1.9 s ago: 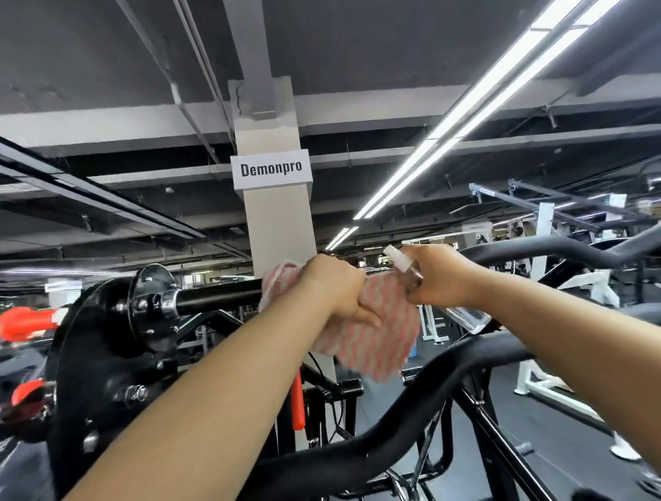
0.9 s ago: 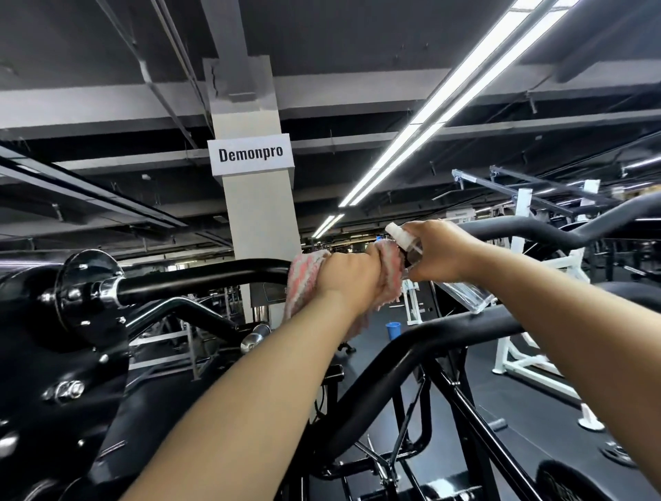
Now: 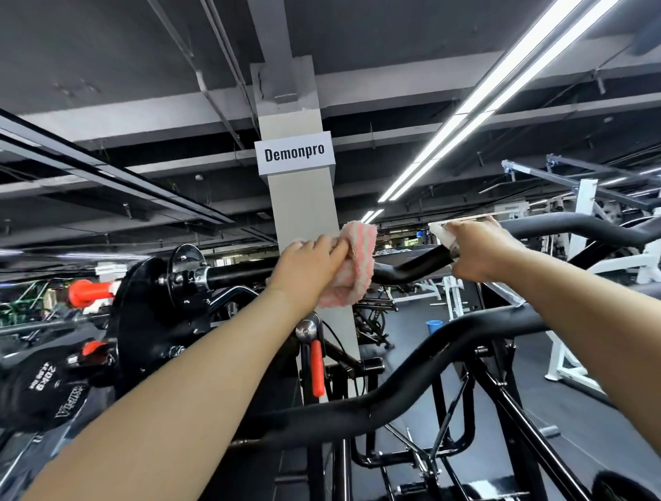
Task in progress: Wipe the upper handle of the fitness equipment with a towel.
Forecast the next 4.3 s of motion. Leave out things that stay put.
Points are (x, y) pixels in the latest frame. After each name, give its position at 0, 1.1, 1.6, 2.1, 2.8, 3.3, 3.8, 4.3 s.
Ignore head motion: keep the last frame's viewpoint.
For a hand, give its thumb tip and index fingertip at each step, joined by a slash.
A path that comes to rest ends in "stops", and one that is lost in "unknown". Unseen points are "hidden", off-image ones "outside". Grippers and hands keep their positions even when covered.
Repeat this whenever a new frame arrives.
pink striped towel: (349, 267) (250, 312) (249, 287) (276, 308) (303, 301) (295, 295) (332, 296) (397, 303)
clear spray bottle: (477, 264) (376, 286) (382, 290) (383, 293) (483, 280) (480, 281) (471, 282) (468, 283)
left hand: (320, 272)/(345, 227) (217, 268)/(241, 280) (225, 248)/(247, 261) (264, 233)/(281, 262) (256, 247)/(290, 257) (263, 256)/(281, 265) (346, 247)/(355, 270) (361, 245)/(394, 258)
right hand: (462, 261)/(442, 236) (342, 291)/(332, 267) (349, 295)/(329, 252) (349, 297)/(329, 245) (449, 277)/(428, 239) (448, 278)/(427, 237) (445, 278)/(422, 238) (445, 279)/(424, 248)

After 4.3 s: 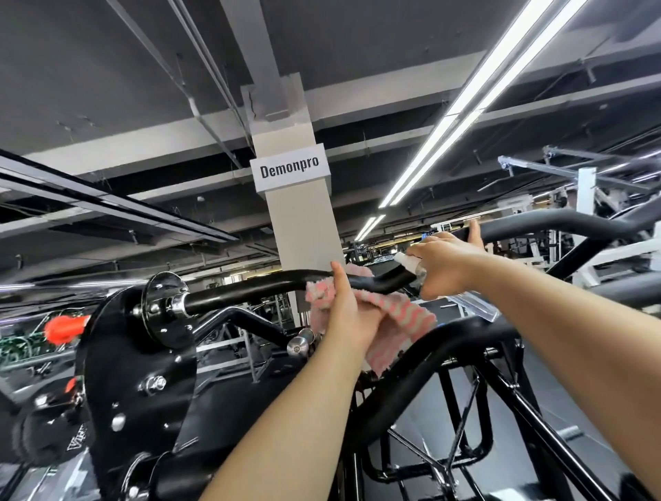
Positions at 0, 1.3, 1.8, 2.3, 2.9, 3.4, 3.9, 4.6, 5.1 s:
pink striped towel: (380, 315) (238, 377) (281, 374) (264, 352) (263, 313) (243, 333) (298, 287) (281, 304) (231, 327)
clear spray bottle: (450, 289) (300, 308) (244, 304) (225, 287) (165, 275) (173, 291) (173, 292) (176, 280) (169, 278)
left hand: (339, 259)/(374, 269) (280, 328)/(302, 327) (262, 296)/(277, 297) (234, 289)/(239, 270) (181, 250)/(169, 245) (195, 268)/(173, 262) (196, 269)/(173, 265) (193, 253)/(183, 250) (185, 253)/(174, 251)
right hand: (426, 287)/(405, 256) (244, 288)/(250, 274) (210, 255)/(223, 292) (194, 259)/(232, 292) (197, 281)/(199, 269) (219, 290)/(220, 281) (318, 294)/(331, 267) (258, 278)/(282, 279) (181, 309)/(191, 290)

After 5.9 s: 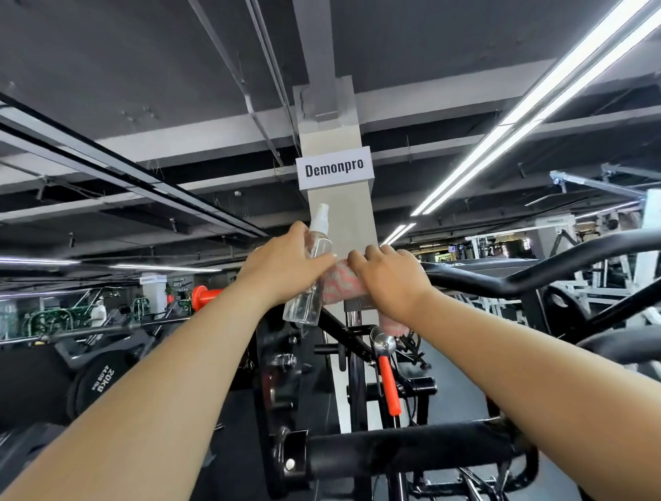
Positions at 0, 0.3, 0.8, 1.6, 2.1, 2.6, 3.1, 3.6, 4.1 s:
pink striped towel: (353, 287) (398, 284) (396, 313) (459, 297) (483, 293) (477, 274) (382, 260) (403, 389) (387, 397)
clear spray bottle: (310, 271) (312, 266) (311, 270) (311, 271) (311, 273) (312, 263) (313, 260) (310, 349) (306, 389)
left hand: (336, 250)/(312, 244) (336, 244)/(314, 238) (336, 250)/(313, 243) (336, 252)/(313, 244) (337, 252)/(313, 243) (335, 239)/(314, 237) (333, 239)/(314, 237) (338, 325)/(312, 310) (334, 378)/(300, 361)
right hand: (364, 283)/(355, 254) (412, 265)/(394, 250) (367, 304)/(360, 276) (441, 291)/(453, 275) (482, 289)/(482, 269) (458, 261)/(476, 263) (351, 291)/(360, 311) (382, 346)/(391, 360) (384, 372)/(379, 362)

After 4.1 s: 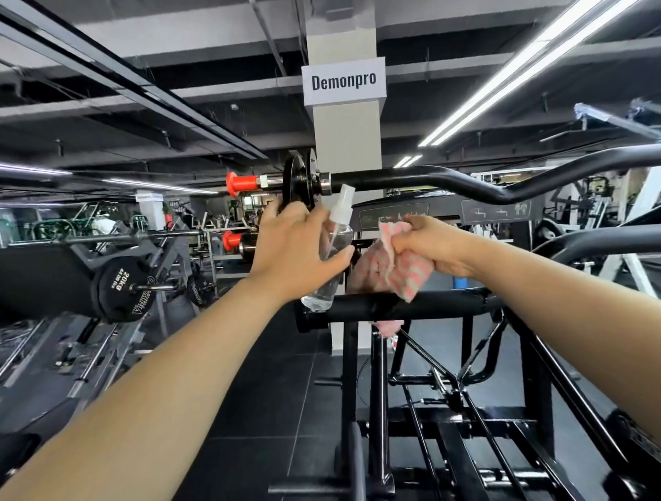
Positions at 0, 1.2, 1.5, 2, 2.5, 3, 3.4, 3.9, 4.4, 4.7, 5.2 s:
pink striped towel: (390, 271) (364, 343) (355, 352) (402, 341) (382, 362) (409, 322) (405, 311) (394, 333) (417, 318) (397, 321) (445, 320)
clear spray bottle: (329, 253) (324, 247) (325, 250) (326, 250) (329, 249) (361, 261) (354, 260) (353, 241) (354, 259) (348, 246) (357, 254)
left hand: (354, 242)/(324, 234) (346, 231)/(337, 202) (349, 236)/(335, 212) (352, 231)/(332, 218) (355, 228)/(333, 212) (383, 237)/(372, 232) (364, 231)/(378, 235) (360, 212)/(368, 211) (358, 229)/(363, 231) (350, 213)/(356, 219) (359, 224)/(363, 231)
right hand: (390, 252)/(387, 244) (339, 327)/(338, 289) (341, 325)/(329, 284) (432, 306)/(443, 288) (327, 326)/(335, 296) (366, 313)/(355, 296) (440, 325)/(430, 283) (328, 317)/(335, 297) (396, 338)/(373, 317) (439, 332)/(398, 284) (475, 336)/(434, 279)

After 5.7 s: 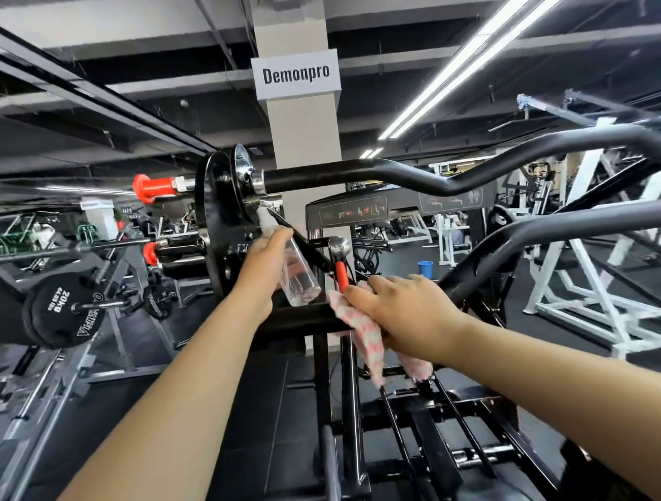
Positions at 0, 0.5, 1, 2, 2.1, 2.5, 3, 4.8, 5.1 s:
pink striped towel: (367, 333) (409, 317) (497, 209) (468, 271) (474, 275) (483, 325) (374, 325) (501, 267) (474, 284)
clear spray bottle: (289, 260) (305, 253) (309, 253) (306, 254) (305, 254) (306, 253) (304, 255) (309, 250) (310, 249)
left hand: (291, 228)/(296, 234) (329, 220)/(320, 239) (331, 221)/(329, 249) (320, 226)/(324, 249) (319, 224)/(323, 248) (321, 223)/(324, 247) (315, 224)/(319, 245) (323, 225)/(324, 240) (323, 221)/(326, 244)
right hand: (379, 327)/(350, 287) (429, 325)/(410, 307) (519, 183)/(515, 182) (467, 261)/(462, 242) (472, 257)/(468, 244) (458, 288)/(442, 253) (366, 292)/(382, 290) (505, 212)/(485, 220) (480, 226)/(475, 244)

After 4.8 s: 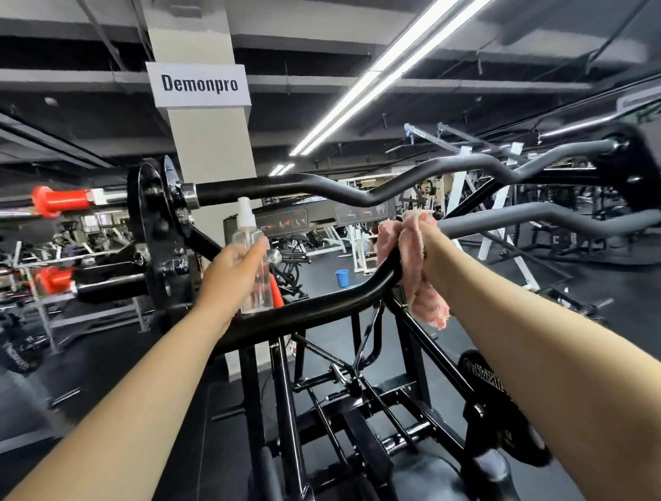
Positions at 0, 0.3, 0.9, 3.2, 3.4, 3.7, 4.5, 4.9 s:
pink striped towel: (413, 263) (394, 280) (381, 302) hidden (296, 351) (326, 329) (296, 296) (302, 348)
clear spray bottle: (251, 260) (252, 259) (244, 259) (240, 257) (235, 257) (233, 259) (219, 254) (221, 253)
left hand: (264, 235)/(265, 250) (265, 232)/(266, 254) (252, 229)/(256, 258) (248, 234)/(244, 257) (246, 234)/(240, 260) (244, 235)/(243, 252) (234, 234)/(228, 247) (234, 231)/(240, 242)
right hand: (412, 219)/(399, 225) (395, 231)/(392, 246) (383, 251)/(381, 256) unknown

